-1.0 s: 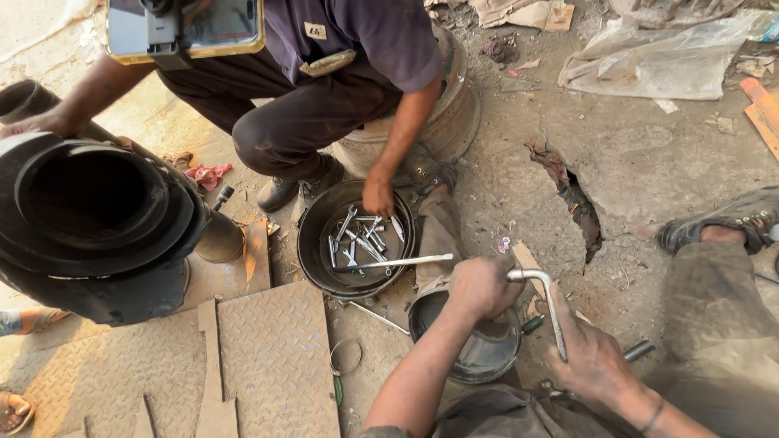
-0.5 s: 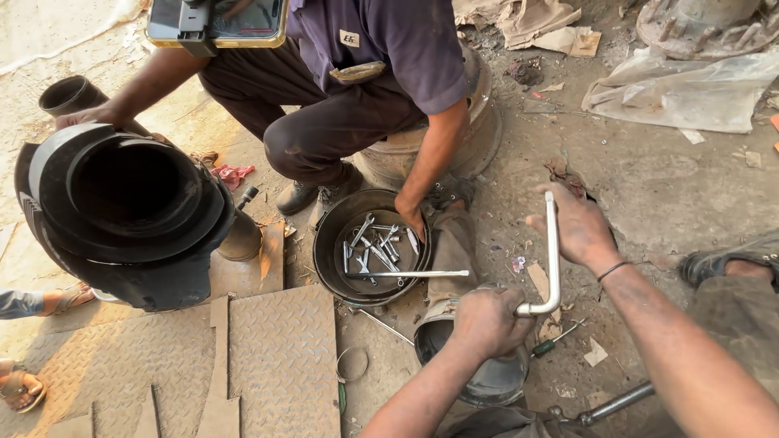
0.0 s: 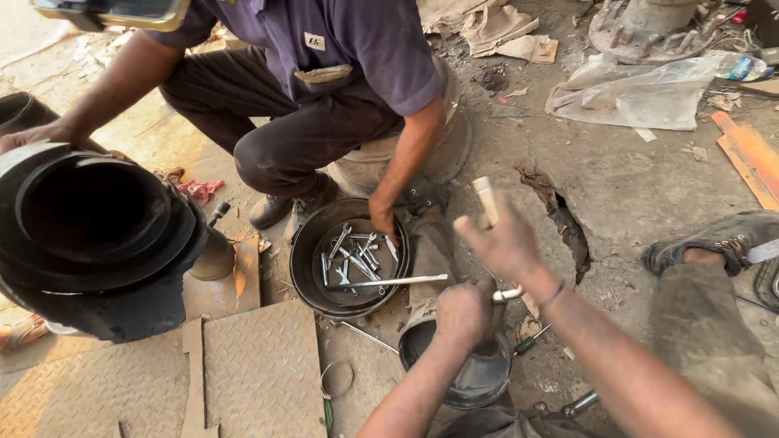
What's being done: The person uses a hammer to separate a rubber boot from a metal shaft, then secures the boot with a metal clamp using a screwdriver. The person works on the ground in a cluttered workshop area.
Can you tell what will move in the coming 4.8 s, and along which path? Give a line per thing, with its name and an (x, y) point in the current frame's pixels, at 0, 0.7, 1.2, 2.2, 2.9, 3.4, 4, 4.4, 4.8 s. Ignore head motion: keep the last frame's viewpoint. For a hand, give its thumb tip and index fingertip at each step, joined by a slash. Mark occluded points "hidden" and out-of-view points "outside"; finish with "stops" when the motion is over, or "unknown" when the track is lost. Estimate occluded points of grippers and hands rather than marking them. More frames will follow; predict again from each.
L-shaped metal socket wrench: (504, 268) (538, 309) (487, 295) (486, 298) (473, 288) (534, 339) (476, 297) (517, 316) (491, 298)
black rubber boot with metal clamp: (455, 355) (450, 344) (443, 340) (446, 342) (462, 317) (453, 328) (438, 339) (454, 315) (453, 320)
left hand: (498, 300)/(482, 301) (502, 335)/(495, 322) (460, 278)/(449, 277) (448, 283)/(436, 282) (454, 286)/(447, 281) (498, 364)/(495, 343) (436, 283)/(427, 285) (487, 353)/(486, 334) (457, 284)/(451, 273)
right hand: (459, 222)/(479, 218) (536, 247)/(513, 255) (508, 372)/(502, 359) (531, 343)/(515, 316) (432, 368)/(418, 340) (548, 245)/(514, 253) (486, 366)/(492, 323) (508, 203)/(481, 214) (418, 350)/(420, 304)

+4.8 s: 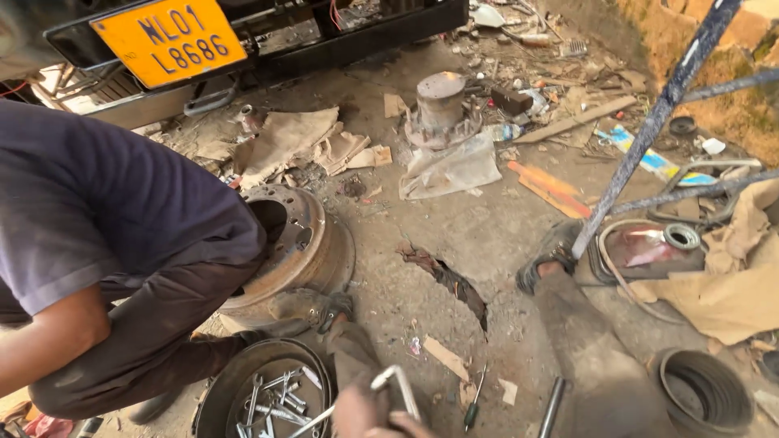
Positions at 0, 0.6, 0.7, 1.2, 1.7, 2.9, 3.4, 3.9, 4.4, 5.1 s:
L-shaped metal socket wrench: (405, 392) (468, 360) (453, 366) (452, 369) hidden (430, 365) (447, 383) (441, 388) (416, 385) (464, 365)
black rubber boot with metal clamp: (392, 427) (395, 435) outside outside outside outside outside outside (394, 437) (397, 431)
left hand: (384, 387)/(375, 377) (463, 424)/(452, 413) (454, 404)/(441, 395) (422, 402)/(415, 396) (434, 376)/(427, 370) (394, 382)/(386, 388) (451, 395)/(441, 386) (409, 410)/(405, 405) (409, 385)/(399, 383) (454, 431)/(444, 419)
right hand: outside/(343, 435) (407, 264)/(380, 282) (385, 318)/(353, 320) (478, 337)/(458, 355) outside (463, 367)/(455, 348) (399, 343)/(356, 339) (459, 334)/(440, 351) outside/(332, 435) (405, 264)/(375, 281)

